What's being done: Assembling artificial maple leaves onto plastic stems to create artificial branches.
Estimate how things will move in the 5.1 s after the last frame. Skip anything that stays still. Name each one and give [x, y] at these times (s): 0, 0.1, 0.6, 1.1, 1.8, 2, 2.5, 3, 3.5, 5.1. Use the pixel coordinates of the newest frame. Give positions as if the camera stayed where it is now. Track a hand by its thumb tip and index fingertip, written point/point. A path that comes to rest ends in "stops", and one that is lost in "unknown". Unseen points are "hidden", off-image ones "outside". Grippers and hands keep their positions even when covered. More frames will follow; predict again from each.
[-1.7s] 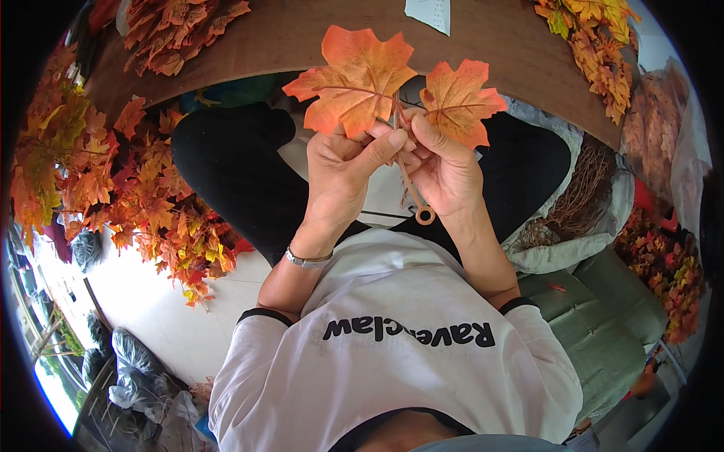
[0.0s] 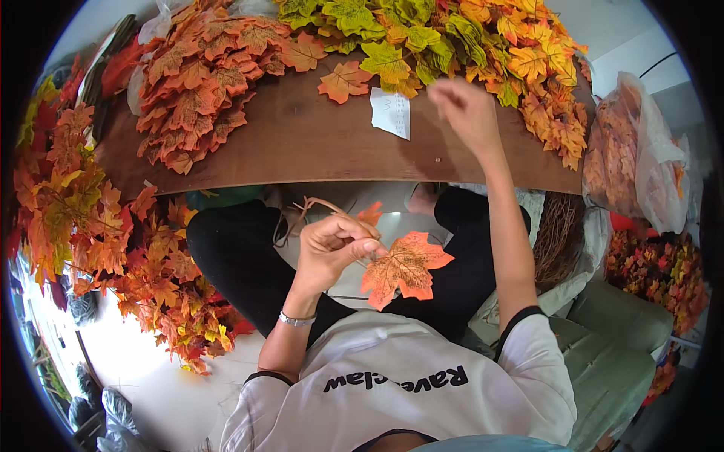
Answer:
brown plastic stem with maple leaves: [368, 237] [368, 237] [371, 229] [383, 229] [381, 228] [382, 227] [382, 226] [381, 226] [382, 226] [352, 250]
coral speckled maple leaf pair: [402, 262] [399, 261] [406, 238] [415, 257] [412, 258] [416, 257] [413, 259] [412, 257] [405, 244] [412, 255]
yellow-green speckled maple leaf pair: hidden [424, 36] [468, 88] [396, 178] [391, 172] [391, 170] [391, 172] [382, 174] [385, 186] [353, 257]
left hand: [371, 243]/[365, 240] [370, 241]/[364, 240] [368, 222]/[362, 219] [383, 231]/[375, 227] [382, 231]/[371, 223] [383, 229]/[373, 223] [384, 230]/[374, 224] [382, 230]/[373, 224] [379, 225]/[369, 215] [328, 226]/[352, 215]
right hand: [439, 93]/[435, 88] [427, 58]/[426, 53] [487, 90]/[486, 80] [400, 206]/[385, 210] [400, 206]/[388, 212] [399, 207]/[388, 211] [401, 205]/[387, 211] [395, 212]/[382, 220] [392, 224]/[389, 209] [533, 108]/[533, 106]

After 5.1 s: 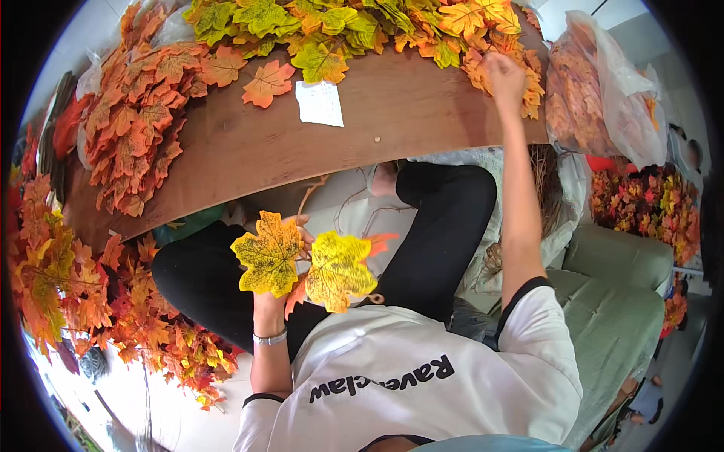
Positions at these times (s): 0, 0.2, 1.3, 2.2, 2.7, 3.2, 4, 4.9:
brown plastic stem with maple leaves: [305, 254] [319, 248] [326, 255] [327, 253] [338, 251] [340, 249] [340, 250] [305, 254]
coral speckled maple leaf pair: [368, 246] [387, 242] [324, 305] [323, 304] hidden hidden [378, 305] [319, 304]
yellow-green speckled maple leaf pair: [305, 262] [321, 257] [328, 280] [329, 278] [340, 299] [350, 288] [370, 272] [339, 312]
orange veined maple leaf pair: hidden [497, 67] [319, 191] [324, 198] [343, 230] [349, 236] [341, 228] [325, 233]
left hand: [274, 237]/[300, 218] [296, 231]/[311, 212] [321, 244]/[308, 219] [319, 248]/[307, 218] [319, 258]/[317, 228] [302, 230]/[314, 215] [281, 214]/[277, 212] [263, 236]/[270, 220]
right hand: [475, 65]/[475, 62] [495, 46]/[500, 47] [332, 208]/[322, 222] [338, 220]/[311, 221] [347, 244]/[328, 210] [356, 242]/[342, 204] [325, 223]/[308, 214] [316, 245]/[306, 246]

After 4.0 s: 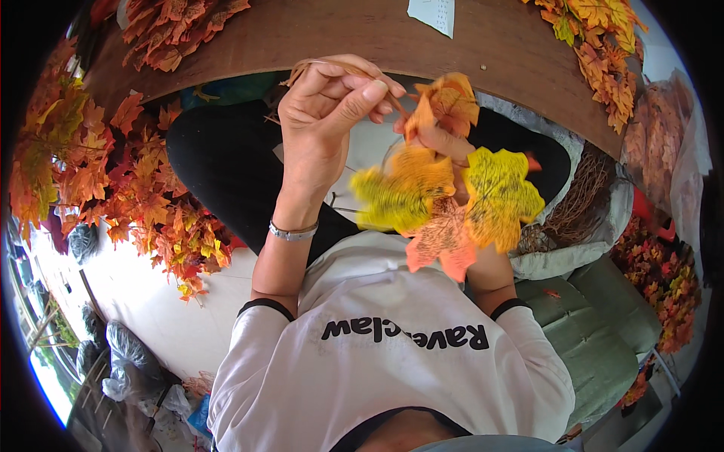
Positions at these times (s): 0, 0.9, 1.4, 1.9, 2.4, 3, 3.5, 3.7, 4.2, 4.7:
brown plastic stem with maple leaves: [428, 158] [379, 149] [370, 155] [366, 140] [390, 138] [385, 144] [387, 139] [387, 143] [376, 127] [379, 135]
coral speckled maple leaf pair: [443, 240] [375, 215] hidden hidden hidden hidden hidden hidden hidden hidden
yellow-green speckled maple leaf pair: [447, 198] [396, 233] [371, 225] [357, 209] [377, 217] [364, 218] [364, 216] [355, 224] [367, 213] [416, 210]
orange veined maple leaf pair: [432, 136] [414, 133] [404, 188] [397, 160] [417, 174] [408, 174] [407, 175] [406, 184] [411, 178] [378, 170]
coral speckled maple leaf pair: outside outside outside outside [369, 66] [373, 67] [374, 67] [378, 71] [390, 69] [383, 81]
left hand: [375, 88]/[370, 84] [337, 109]/[352, 93] [360, 112]/[355, 108] [354, 101]/[353, 97] [382, 111]/[371, 89] [381, 102]/[368, 81] [382, 105]/[368, 82] [383, 107]/[367, 82] [343, 85]/[341, 65] [357, 105]/[349, 111]
right hand: [421, 121]/[393, 106] [394, 144]/[377, 142] outside outside [407, 77]/[392, 91] [411, 79]/[391, 84] [410, 88]/[394, 91] [406, 98]/[396, 98] [398, 98]/[368, 96] [579, 0]/outside

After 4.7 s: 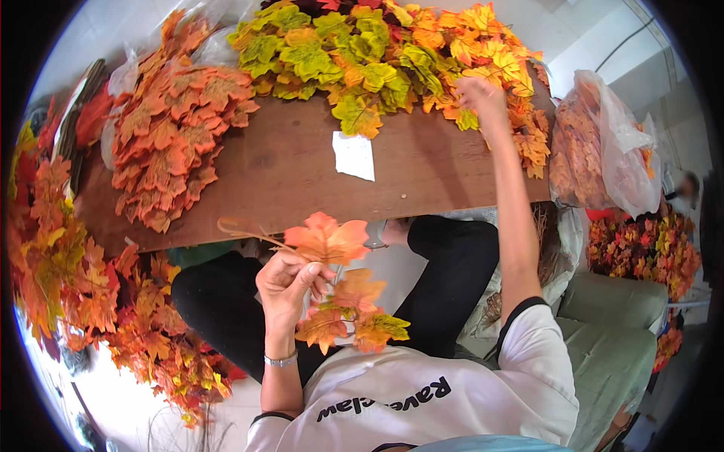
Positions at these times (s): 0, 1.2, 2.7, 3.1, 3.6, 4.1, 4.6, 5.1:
brown plastic stem with maple leaves: [334, 282] [348, 276] [335, 278] [322, 274] [278, 276] [267, 305] [261, 279] [250, 274]
yellow-green speckled maple leaf pair: [373, 328] [355, 308] hidden hidden hidden hidden hidden hidden
orange veined maple leaf pair: [339, 307] [377, 320] hidden hidden hidden hidden hidden hidden
coral speckled maple leaf pair: [328, 240] [321, 282] [312, 327] [306, 318] [270, 323] [233, 327] [222, 230] [196, 228]
yellow red-tipped maple leaf pair: [475, 73] [338, 216] [327, 219] [320, 239] [277, 285] [244, 320] [259, 306] [248, 298]
left hand: [314, 265]/[309, 269] [334, 255]/[329, 247] [326, 257]/[325, 247] [298, 258]/[294, 252] [256, 281]/[245, 246] [256, 285]/[261, 276] [256, 282]/[272, 262] [237, 273]/[262, 252]
right hand: [468, 86]/[460, 85] [374, 229]/[361, 229] [351, 250]/[339, 251] [328, 259]/[318, 249] [302, 296]/[291, 269] [197, 48]/[202, 47] [195, 57]/[197, 56] [186, 66]/[181, 60]

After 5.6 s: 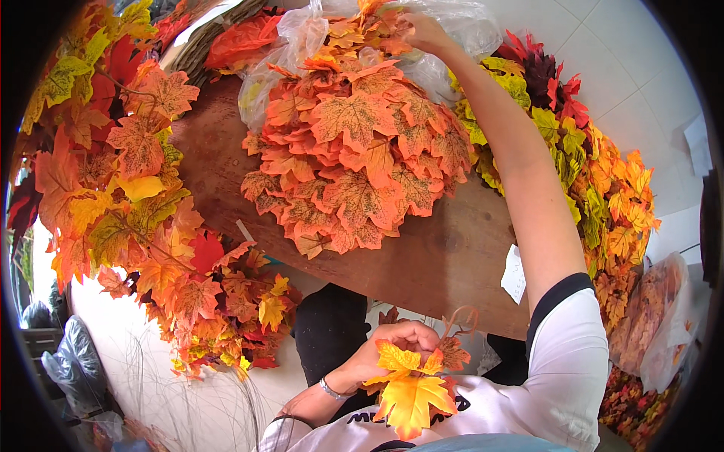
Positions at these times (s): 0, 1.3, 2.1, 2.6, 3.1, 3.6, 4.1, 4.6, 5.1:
brown plastic stem with maple leaves: [421, 367] [425, 370] [439, 372] [465, 396] [462, 393] [461, 390] [463, 394] stops
orange veined maple leaf pair: hidden hidden [391, 405] [423, 421] [416, 416] [415, 414] [423, 419] stops
coral speckled maple leaf pair: [450, 356] [449, 355] [439, 432] [445, 446] [441, 443] [445, 437] [457, 440] [461, 443] [470, 439]
yellow red-tipped maple leaf pair: [409, 386] [414, 386] [425, 373] [462, 389] [457, 382] [460, 377] [466, 384] [470, 388] [468, 394]
plain orange maple leaf pair: [390, 34] [408, 37] [499, 329] [511, 354] [498, 342] [501, 331] [506, 336] [508, 345] [495, 362]
left hand: [419, 366]/[431, 348] [415, 372]/[433, 345] [440, 354]/[440, 339] [465, 370]/[466, 354] [453, 379]/[457, 347] [449, 367]/[453, 349] [456, 377]/[460, 359] [457, 379]/[466, 363] [457, 401]/[467, 361]
right hand: [403, 33]/[398, 22] [416, 35]/[422, 28] [527, 335]/[524, 306] [511, 364]/[493, 365] [506, 363]/[490, 375] [496, 359]/[485, 369] [492, 363]/[481, 370] [491, 375]/[482, 361] [500, 380]/[490, 368]

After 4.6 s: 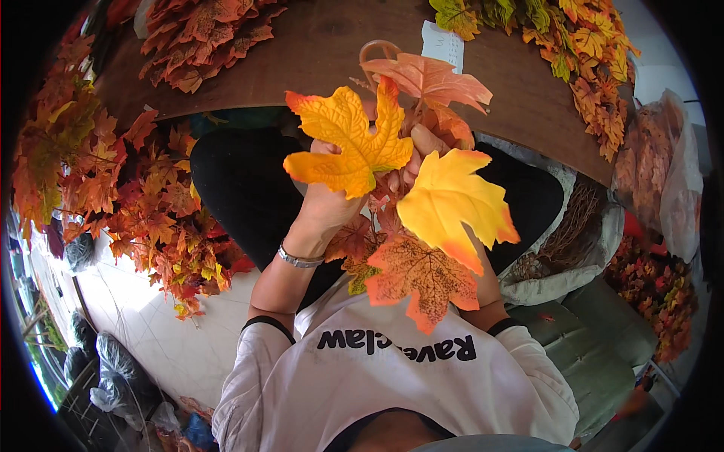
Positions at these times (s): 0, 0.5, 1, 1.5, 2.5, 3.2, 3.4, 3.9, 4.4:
brown plastic stem with maple leaves: [396, 186] [404, 189] [410, 183] [419, 172] [432, 237] [421, 208] [430, 215] [404, 179] [389, 168]
yellow-green speckled maple leaf pair: [362, 273] [369, 273] hidden hidden [447, 192] hidden hidden hidden hidden
coral speckled maple leaf pair: [422, 278] [434, 269] [412, 245] hidden hidden hidden hidden hidden hidden
yellow red-tipped maple leaf pair: [403, 175] [404, 187] [456, 194] [452, 213] [408, 277] [428, 252] [437, 260] [419, 210] [388, 211]
plain orange maple leaf pair: [430, 90] [426, 126] [432, 122] [408, 173] [449, 261] [452, 205] [461, 206] [425, 157] [407, 156]
left hand: [375, 161]/[379, 135] [361, 176]/[368, 120] [377, 128]/[375, 114] [362, 131]/[373, 124] [407, 233]/[411, 226] [396, 185]/[403, 181] [408, 184]/[416, 179] [377, 175]/[385, 167] [373, 184]/[384, 171]
right hand: [418, 138]/[400, 123] [458, 168]/[439, 157] [443, 138]/[412, 142] [436, 163]/[414, 138] [433, 141]/[421, 143] [446, 80]/[427, 80] [430, 23]/[417, 26] outside outside

